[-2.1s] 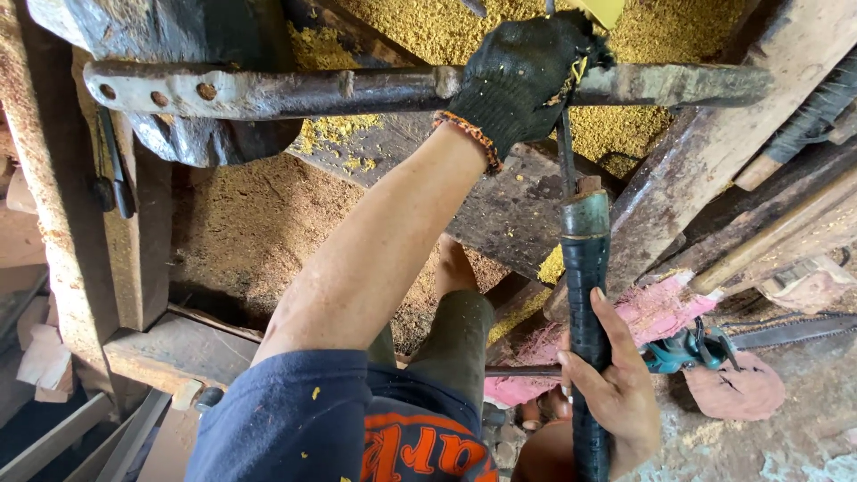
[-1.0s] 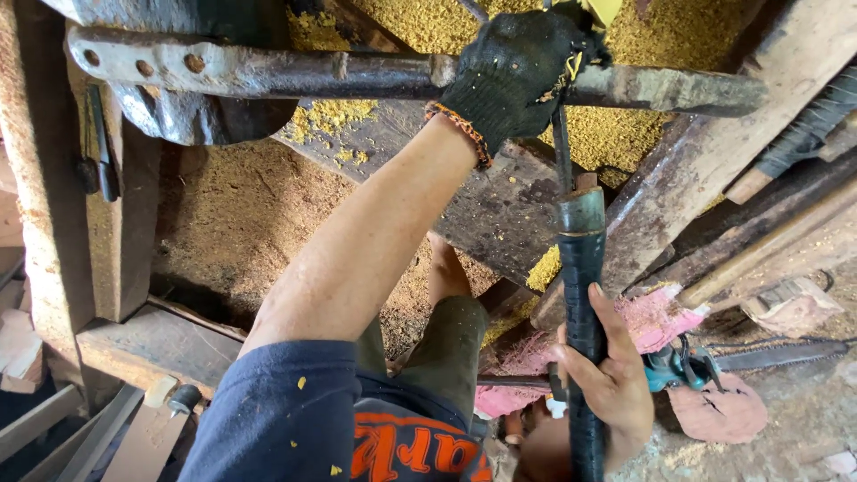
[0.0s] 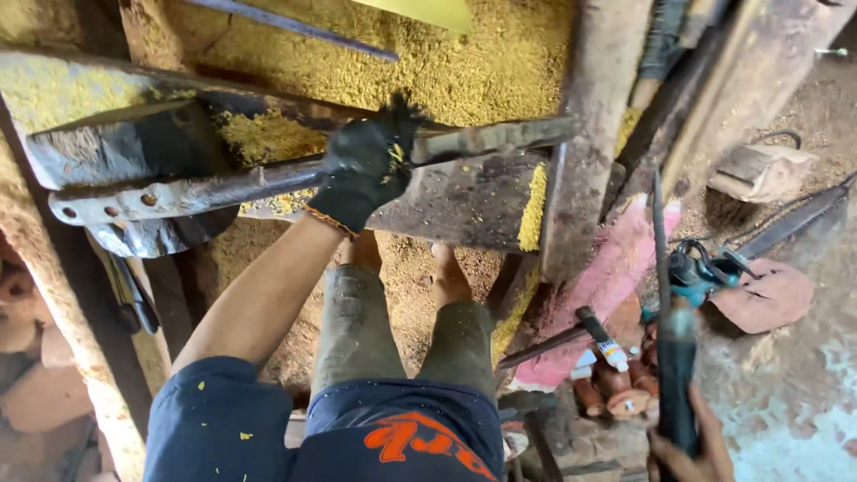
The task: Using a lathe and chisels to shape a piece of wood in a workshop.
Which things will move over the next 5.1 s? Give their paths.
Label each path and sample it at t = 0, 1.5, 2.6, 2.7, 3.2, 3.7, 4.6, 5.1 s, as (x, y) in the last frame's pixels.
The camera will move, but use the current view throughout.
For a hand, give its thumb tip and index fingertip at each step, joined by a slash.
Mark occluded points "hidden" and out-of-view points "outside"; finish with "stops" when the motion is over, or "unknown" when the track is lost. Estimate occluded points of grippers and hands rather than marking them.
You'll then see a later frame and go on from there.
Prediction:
long turning chisel with black wrapped handle: hidden (510, 269) (493, 248) (490, 247) (501, 235) (491, 233) (491, 226) (488, 223)
metal tool rest bar with three holes: (321, 171) (348, 142) (331, 139) (331, 140) (326, 141) (322, 142) (323, 137) (319, 146)
left hand: (363, 133)/(385, 105) (447, 98)/(449, 73) (443, 93)/(432, 85) (440, 88)/(430, 85) (432, 92)/(431, 84) (428, 106)/(424, 67) (431, 112)/(423, 61) (418, 83)/(416, 58)

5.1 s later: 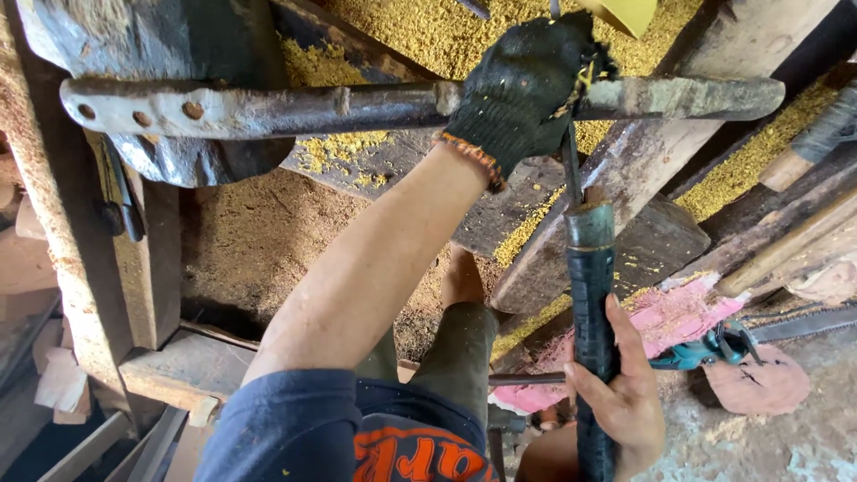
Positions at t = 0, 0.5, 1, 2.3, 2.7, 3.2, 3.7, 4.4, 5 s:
long turning chisel with black wrapped handle: (591, 257) (591, 252) (602, 246) (674, 375) (618, 404) (610, 443) (623, 422) (586, 445) (541, 382)
metal tool rest bar with three holes: (423, 103) (418, 101) (414, 100) (535, 103) (524, 112) (495, 154) (507, 152) (529, 121) (506, 143)
left hand: (573, 69)/(584, 39) (553, 90)/(569, 43) (564, 85)/(582, 43) (483, 107)/(492, 68) (411, 147)/(390, 121) (404, 185)/(405, 131) (414, 180)/(417, 125) (417, 148)/(429, 105) (403, 154)/(424, 118)
right hand: (570, 370)/(611, 303) (577, 364)/(614, 294) (590, 359)/(627, 288) outside/(686, 432) (579, 473)/(621, 436) outside/(617, 441) (589, 470)/(635, 416) outside/(581, 463) (517, 464)/(562, 400)

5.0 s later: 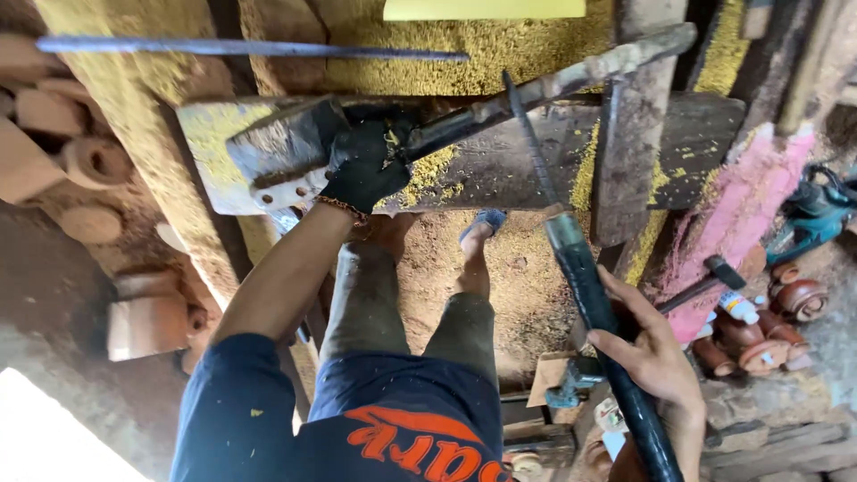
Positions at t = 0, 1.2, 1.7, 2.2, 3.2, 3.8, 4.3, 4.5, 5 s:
long turning chisel with black wrapped handle: (578, 268) (522, 212) (505, 214) (497, 213) (493, 213) (516, 202) (517, 199) (509, 202) (498, 208)
metal tool rest bar with three holes: (469, 120) (412, 107) (410, 112) (414, 107) (420, 109) (416, 108) (412, 108) (408, 112) (407, 116)
left hand: (407, 165)/(408, 135) (458, 72)/(455, 68) (458, 80)/(455, 70) (465, 72)/(463, 64) (464, 73)/(464, 62) (465, 66)/(463, 63) (464, 66)/(467, 42) (463, 68)/(464, 50) (463, 66)/(467, 58)
right hand: (589, 336)/(602, 274) (532, 280)/(534, 196) (506, 283)/(512, 211) (491, 283)/(504, 214) (483, 283)/(498, 214) (523, 272)/(524, 203) (526, 270)/(526, 202) (514, 273)/(515, 204) (496, 278)/(508, 208)

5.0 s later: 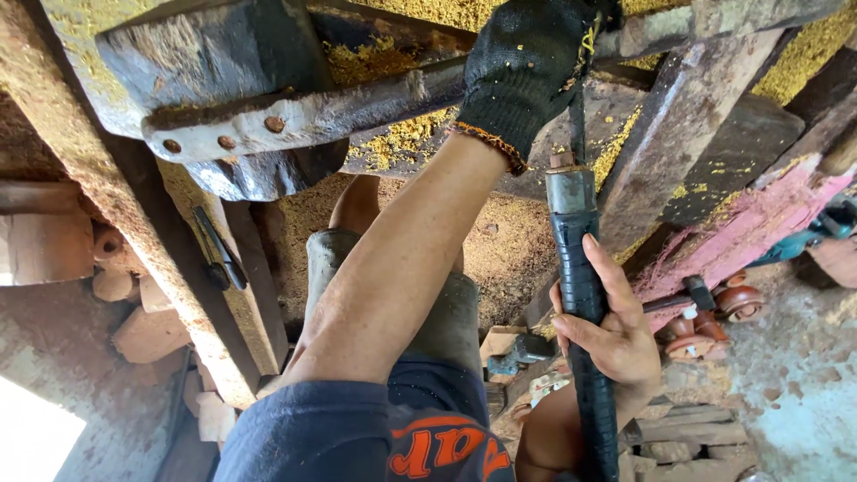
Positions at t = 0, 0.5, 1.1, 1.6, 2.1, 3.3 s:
long turning chisel with black wrapped handle: (577, 238) (558, 244) (570, 240) (603, 230) (613, 225) (575, 245)
metal tool rest bar with three holes: (475, 76) (479, 80) (485, 76) (493, 68) (490, 66) (493, 86)
left hand: (581, 25)/(586, 13) (578, 39)/(586, 21) (582, 42)/(592, 18) (584, 33)/outside (591, 25)/outside (591, 48)/(596, 28)
right hand: (556, 323)/(588, 239) (530, 329)/(567, 247) (541, 326)/(577, 245) (584, 315)/(611, 236) (601, 308)/(625, 230) (547, 331)/(582, 250)

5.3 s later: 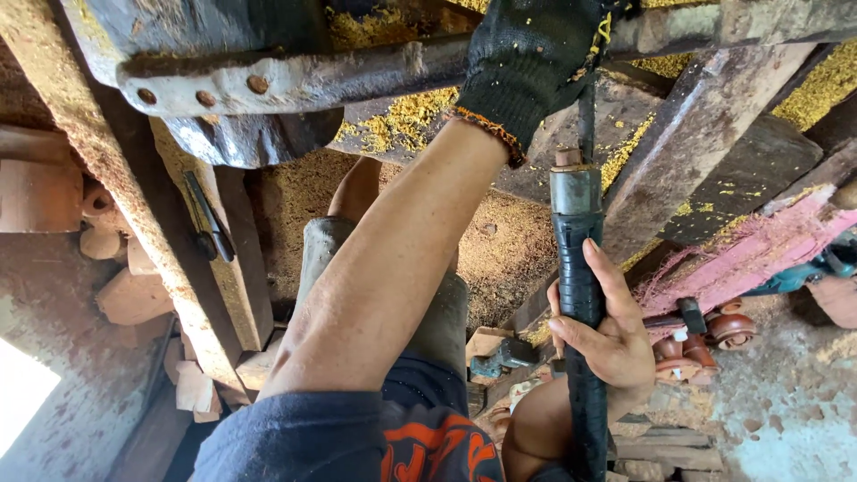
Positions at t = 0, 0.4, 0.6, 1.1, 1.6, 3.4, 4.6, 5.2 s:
long turning chisel with black wrapped handle: (578, 238) (568, 246) (559, 248) (544, 246) (578, 241) (579, 245) (565, 243) (588, 236)
right hand: (553, 325)/(587, 245) (532, 334)/(576, 252) (519, 336)/(567, 255) (501, 332)/(550, 253) (545, 326)/(581, 248) (547, 333)/(587, 252) (528, 329)/(567, 251) (564, 321)/(590, 247)

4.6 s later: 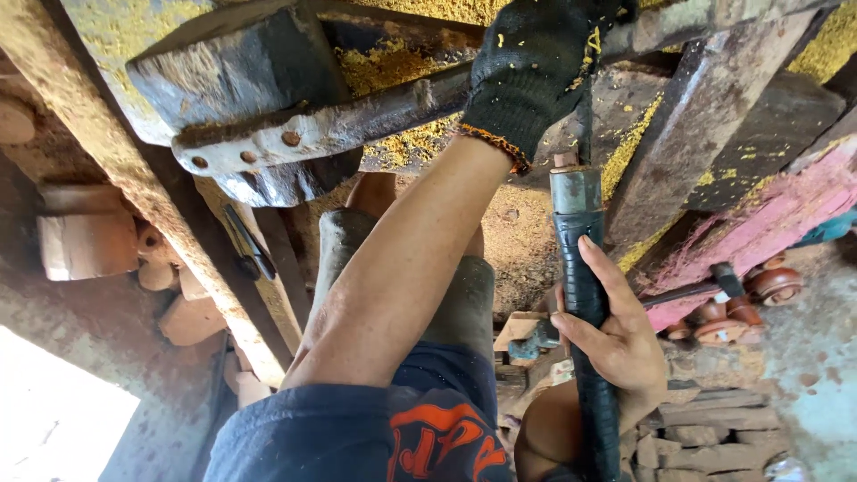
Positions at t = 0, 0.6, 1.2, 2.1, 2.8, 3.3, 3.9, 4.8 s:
long turning chisel with black wrapped handle: (581, 238) (602, 228) (608, 226) (611, 224) (605, 222) (608, 220) (609, 219) (597, 229)
metal tool rest bar with three holes: (485, 80) (482, 69) (477, 72) (480, 70) (474, 67) (478, 63) (491, 60) (507, 63)
left hand: (580, 47)/(596, 9) (584, 29)/outside (585, 24)/outside (579, 35)/(574, 3) (584, 17)/outside (581, 18)/outside (517, 106)/(516, 88) outside
right hand: (555, 324)/(584, 245) (590, 311)/(606, 238) (601, 308)/(613, 234) (602, 306)/(615, 234) (597, 306)/(614, 234) (594, 305)/(615, 230) (591, 306)/(617, 226) (569, 319)/(606, 236)

